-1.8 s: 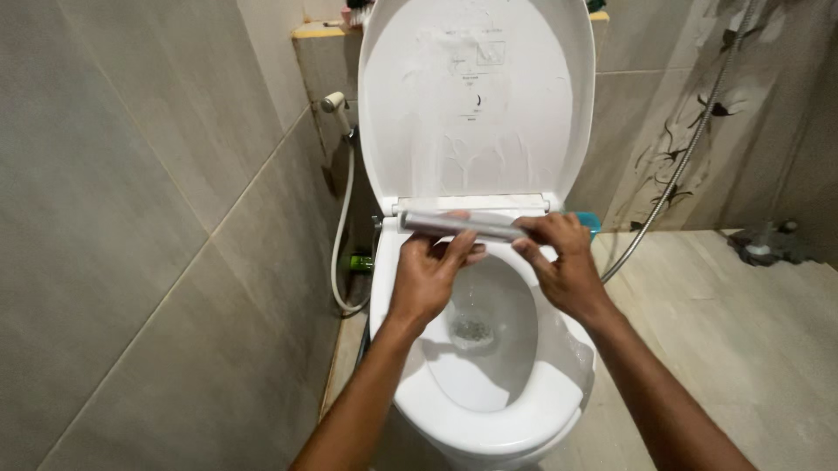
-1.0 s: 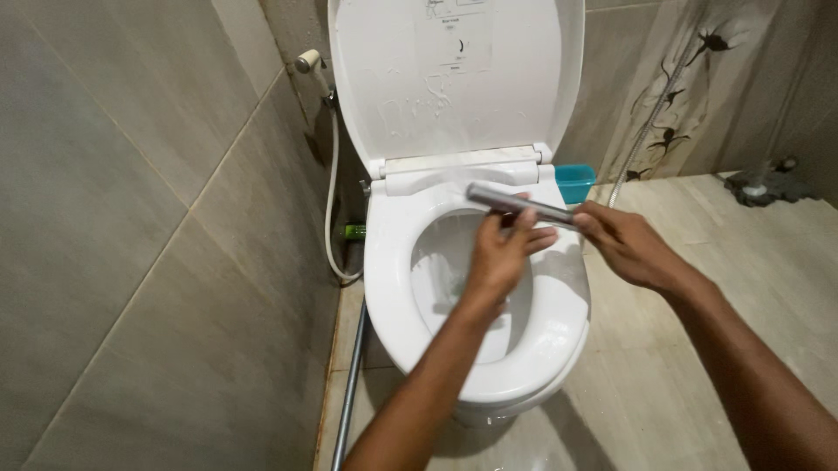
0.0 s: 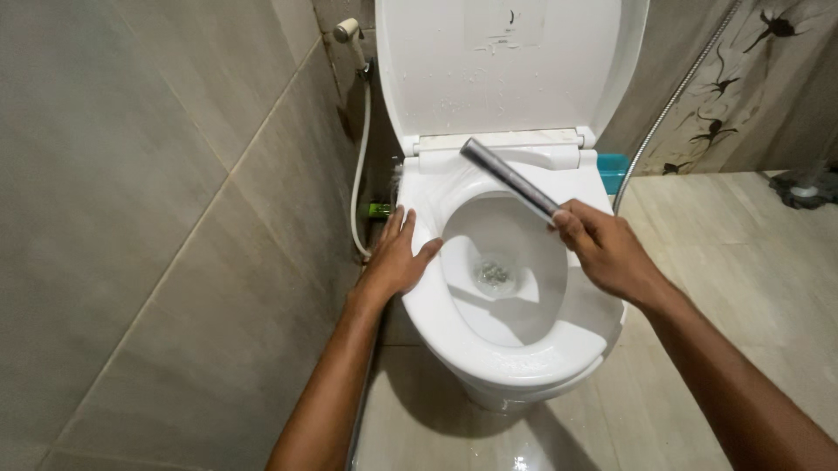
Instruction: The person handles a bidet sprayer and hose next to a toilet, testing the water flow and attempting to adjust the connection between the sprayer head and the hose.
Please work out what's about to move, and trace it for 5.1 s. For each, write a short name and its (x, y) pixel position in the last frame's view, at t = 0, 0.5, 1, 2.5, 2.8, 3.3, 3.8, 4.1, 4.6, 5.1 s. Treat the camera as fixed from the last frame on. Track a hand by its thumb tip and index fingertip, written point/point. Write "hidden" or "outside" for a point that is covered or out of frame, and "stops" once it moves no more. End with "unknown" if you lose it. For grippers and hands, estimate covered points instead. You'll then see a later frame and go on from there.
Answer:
chrome sprayer wand with metal hose: (516, 184) (606, 165) (668, 176) (687, 199) (632, 186) (533, 203) (516, 192) (571, 176) (677, 161) (588, 164)
left hand: (437, 241)/(407, 210) (493, 217)/(469, 177) (542, 204)/(511, 158) (602, 273)/(586, 233) (501, 211)/(497, 195) (426, 213)/(409, 197) (450, 244)/(419, 209) (465, 244)/(440, 212) (471, 235)/(460, 207) (457, 246)/(445, 221)
right hand: (556, 213)/(554, 235) (638, 204)/(629, 220) (707, 216)/(692, 242) (723, 239)/(705, 263) (671, 227)/(658, 251) (580, 233)/(579, 255) (559, 225)/(557, 234) (606, 214)/(602, 227) (704, 210)/(687, 229) (626, 206)/(619, 226)

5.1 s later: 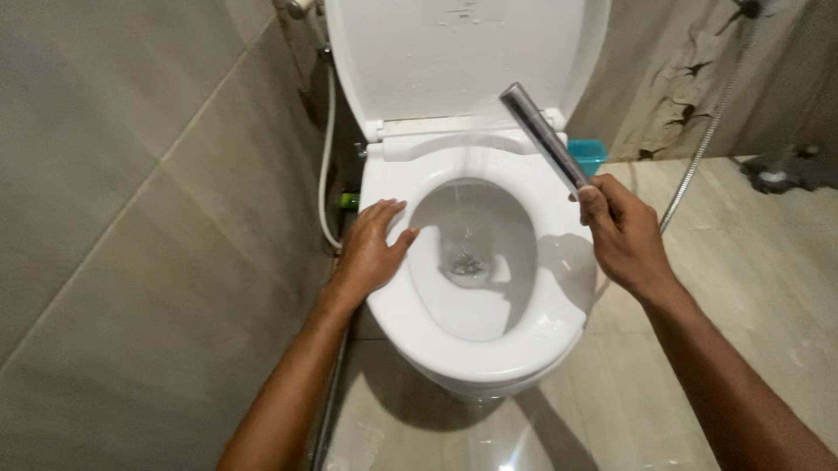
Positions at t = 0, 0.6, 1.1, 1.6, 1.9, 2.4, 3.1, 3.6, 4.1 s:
chrome sprayer wand with metal hose: (547, 141) (438, 142) (465, 225) (531, 214) (571, 229) (618, 235) (513, 221) (450, 228) (452, 235)
left hand: (414, 231)/(401, 204) (443, 218)/(433, 187) (456, 218)/(466, 229) (531, 206)/(534, 217) (582, 227)/(573, 225) (631, 235)/(625, 232) (525, 225)/(520, 215) (462, 235)/(459, 225) (459, 236)/(460, 232)
right hand: (584, 187)/(579, 208) (480, 181)/(482, 183) (505, 239)/(513, 222) (579, 236)/(580, 224) (617, 254)/(618, 244) (666, 265)/(663, 251) (564, 241)/(564, 228) (499, 241)/(504, 222) (503, 245)/(504, 226)

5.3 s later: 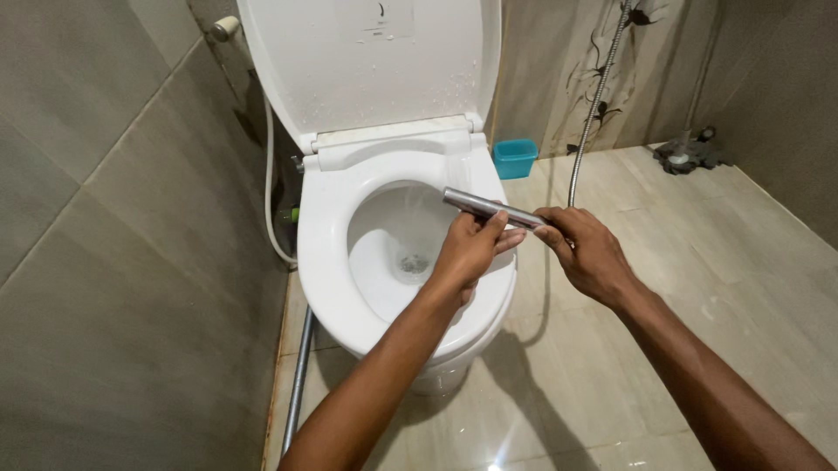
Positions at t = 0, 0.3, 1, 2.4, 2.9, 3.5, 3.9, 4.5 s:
chrome sprayer wand with metal hose: (499, 212) (497, 211) (399, 209) (473, 182) (453, 150) (416, 138) (368, 132) (436, 272)
left hand: (500, 212)/(503, 213) (499, 213)/(500, 217) (403, 207)/(409, 216) (485, 202)/(482, 185) (480, 188)/(475, 177) (443, 139)/(445, 149) (403, 104)/(405, 126) (495, 271)/(487, 281)
right hand: (538, 229)/(539, 214) (539, 231)/(539, 218) (442, 214)/(446, 200) (510, 213)/(505, 215) (493, 192)/(482, 216) (469, 177)/(460, 192) (435, 151)/(426, 183) (522, 264)/(509, 281)

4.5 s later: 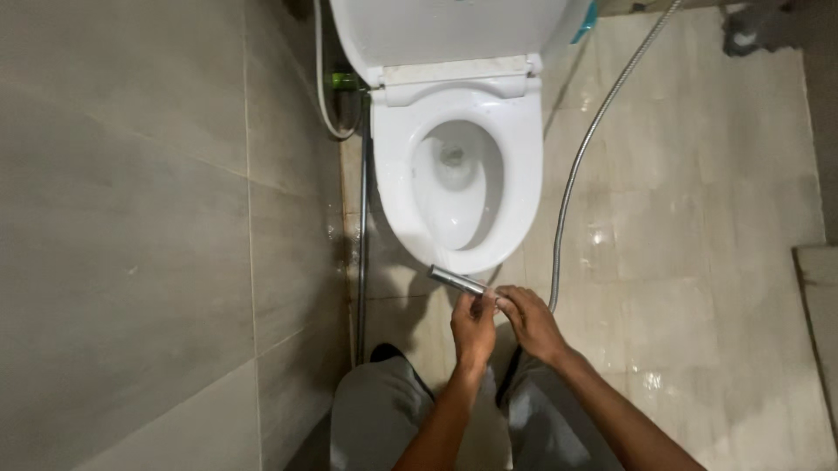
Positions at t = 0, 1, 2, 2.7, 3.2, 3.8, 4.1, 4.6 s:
chrome sprayer wand with metal hose: (463, 283) (469, 330) (574, 285) (560, 173) (423, 159) (336, 98) (305, 45) outside
left hand: (489, 291)/(487, 282) (495, 342)/(495, 339) (602, 309)/(589, 308) (589, 198)/(574, 201) (455, 179)/(449, 177) (380, 110)/(376, 104) (358, 53)/(356, 41) outside
right hand: (499, 301)/(495, 293) (512, 359)/(509, 345) (605, 327)/(589, 317) (589, 212)/(568, 206) (463, 190)/(458, 185) (391, 115)/(396, 108) (372, 54)/(380, 45) outside

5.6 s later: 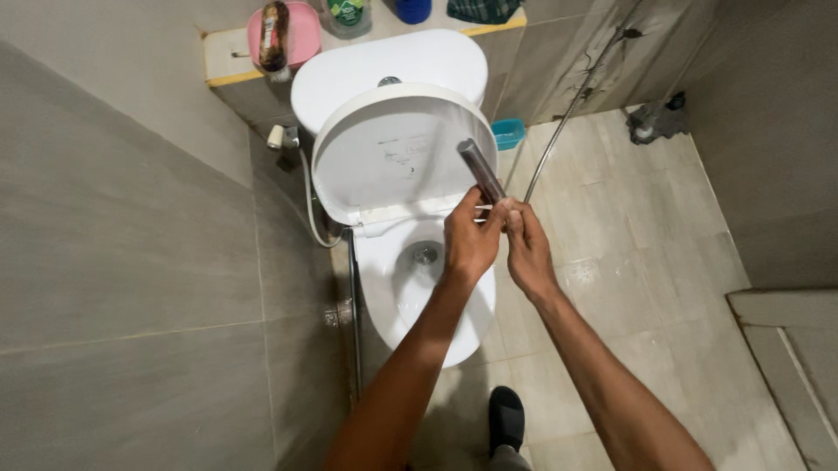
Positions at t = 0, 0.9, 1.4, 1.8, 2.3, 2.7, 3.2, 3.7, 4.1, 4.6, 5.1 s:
chrome sprayer wand with metal hose: (486, 177) (504, 106) (489, 132) (550, 179) (552, 175) (486, 142) (377, 130) (321, 152) (292, 208) (313, 263) (350, 281)
white toilet lid: (403, 154) (419, 149) (411, 163) (410, 168) (410, 171) (407, 166) (414, 151) (411, 150) (406, 157) stops
left hand: (510, 199)/(500, 192) (413, 128)/(388, 78) (414, 175)/(398, 117) (411, 182)/(395, 125) (389, 185)/(389, 131) (373, 184)/(376, 123) (332, 169)/(335, 109) (330, 187)/(304, 122) (295, 213)/(279, 192) (321, 263)/(317, 256) (365, 284)/(348, 276)
right hand: (513, 212)/(499, 205) (531, 149)/(520, 177) (516, 172)/(496, 188) (561, 208)/(537, 218) (562, 211)/(540, 217) (505, 199)/(493, 182) (401, 191)/(402, 161) (347, 209)/(351, 174) (321, 245)/(322, 216) (342, 289)/(340, 266) (388, 295)/(381, 280)

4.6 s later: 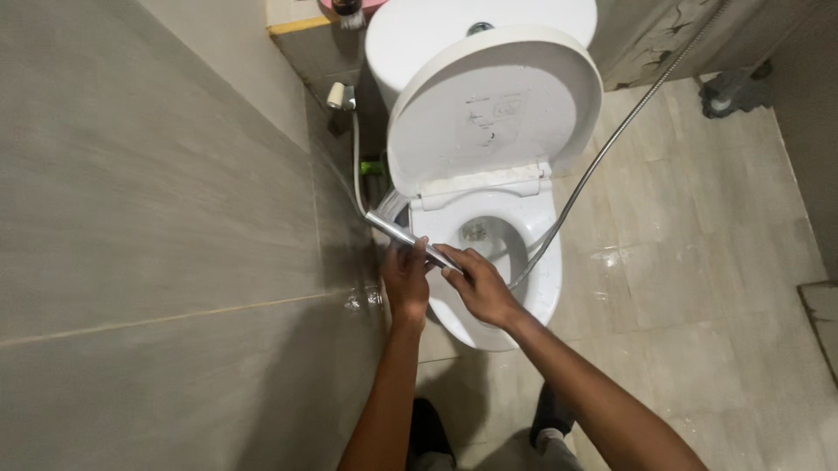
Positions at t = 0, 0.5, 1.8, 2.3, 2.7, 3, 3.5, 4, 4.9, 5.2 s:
chrome sprayer wand with metal hose: (411, 241) (452, 263) (628, 313) (561, 319) (649, 339) (634, 359) (616, 369) (629, 385) (613, 381) (661, 357)
white toilet seat ring: (486, 268) (486, 268) (486, 268) (486, 268) (486, 268) (486, 274) (492, 275) (497, 276) (508, 250) (510, 212)
left hand: (420, 242)/(411, 232) (472, 268)/(448, 257) (652, 343)/(629, 311) (591, 341)/(569, 312) (602, 353)/(589, 332) (513, 345)/(485, 349) (500, 345)/(492, 346) (503, 350)/(491, 350) (494, 312)/(502, 308) (493, 241)/(497, 240)
right hand: (446, 272)/(440, 246) (494, 281)/(483, 263) (647, 351)/(629, 336) (590, 346)/(576, 336) (664, 368)/(647, 356) (658, 388)/(644, 378) (641, 393)/(628, 387) (658, 412)/(637, 405) (648, 416)/(618, 409) (692, 393)/(656, 380)

